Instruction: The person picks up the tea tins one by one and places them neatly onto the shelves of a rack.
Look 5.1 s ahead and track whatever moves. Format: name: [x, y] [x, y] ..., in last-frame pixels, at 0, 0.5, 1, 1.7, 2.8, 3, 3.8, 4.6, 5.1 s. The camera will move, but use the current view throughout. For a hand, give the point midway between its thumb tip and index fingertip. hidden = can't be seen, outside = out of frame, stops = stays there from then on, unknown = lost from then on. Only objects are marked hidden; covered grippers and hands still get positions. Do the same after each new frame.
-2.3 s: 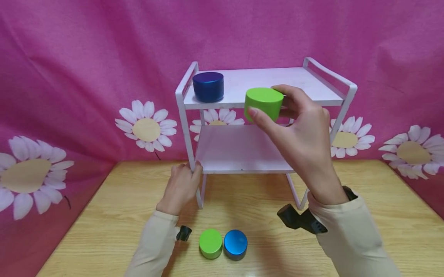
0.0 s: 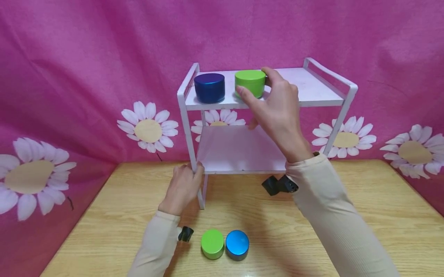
right hand: [249, 83] [252, 87] [256, 85] [281, 99] [274, 176] [268, 189] [241, 230] [236, 243] [235, 247]

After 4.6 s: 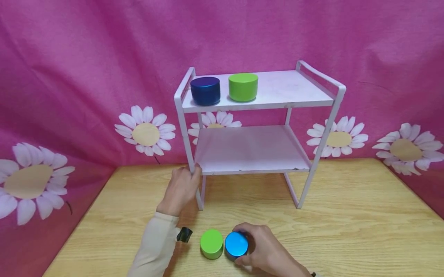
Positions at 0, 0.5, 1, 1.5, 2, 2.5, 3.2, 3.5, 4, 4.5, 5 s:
blue metallic round tea tin: [237, 245] [236, 248] [234, 249] [234, 249] [235, 246] [237, 243] [243, 231] [249, 224] [255, 218] [259, 214] [261, 211]
right hand: [235, 243] [233, 246] [232, 245] [232, 243] [232, 240] [233, 239] [241, 226] [246, 219] [252, 214] [255, 210] [258, 206]

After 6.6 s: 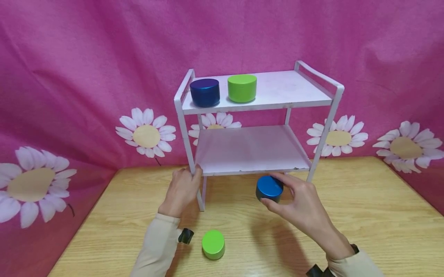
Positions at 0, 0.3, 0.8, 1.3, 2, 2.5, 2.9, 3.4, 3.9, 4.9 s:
blue metallic round tea tin: [269, 189] [269, 188] [273, 179] [271, 174] [271, 164] [270, 154] [272, 150] [279, 139] [282, 126] [284, 89]
right hand: [265, 186] [266, 184] [270, 177] [267, 171] [267, 161] [265, 152] [266, 147] [273, 137] [276, 125] [279, 90]

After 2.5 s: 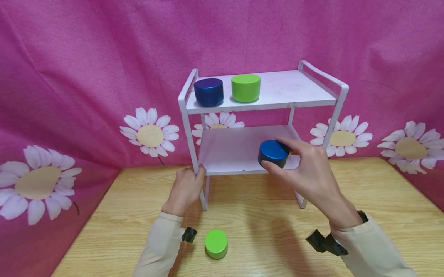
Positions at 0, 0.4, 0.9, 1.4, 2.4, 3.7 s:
blue metallic round tea tin: [273, 154] [276, 150] [282, 138] [285, 125] [288, 89] [281, 86]
right hand: [268, 152] [269, 147] [277, 137] [280, 124] [283, 89] [277, 83]

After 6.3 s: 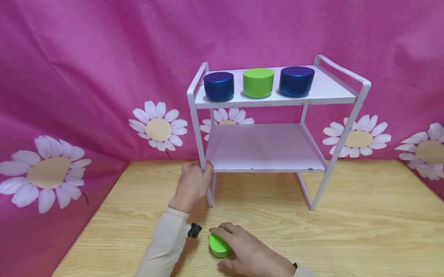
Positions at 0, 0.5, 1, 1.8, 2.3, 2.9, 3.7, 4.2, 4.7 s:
green round tea tin: [221, 243] [225, 255] [226, 256] [226, 251] [227, 251] [226, 243] [237, 224] [241, 216] [244, 213]
right hand: [217, 244] [221, 252] [221, 255] [223, 246] [225, 249] [224, 240] [233, 219] [238, 212] [240, 209]

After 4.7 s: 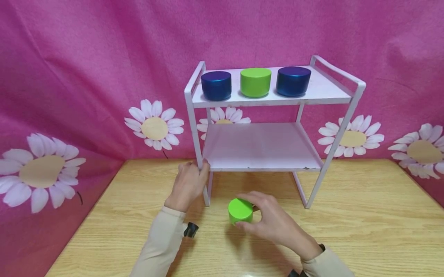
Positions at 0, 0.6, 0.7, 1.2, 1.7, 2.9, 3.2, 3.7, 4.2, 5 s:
green round tea tin: [241, 212] [248, 203] [249, 202] [256, 196] [262, 193] [292, 172] [298, 168] [318, 139] [332, 124] [338, 115]
right hand: [237, 208] [246, 199] [247, 198] [253, 192] [259, 188] [288, 168] [295, 163] [314, 137] [325, 121] [332, 111]

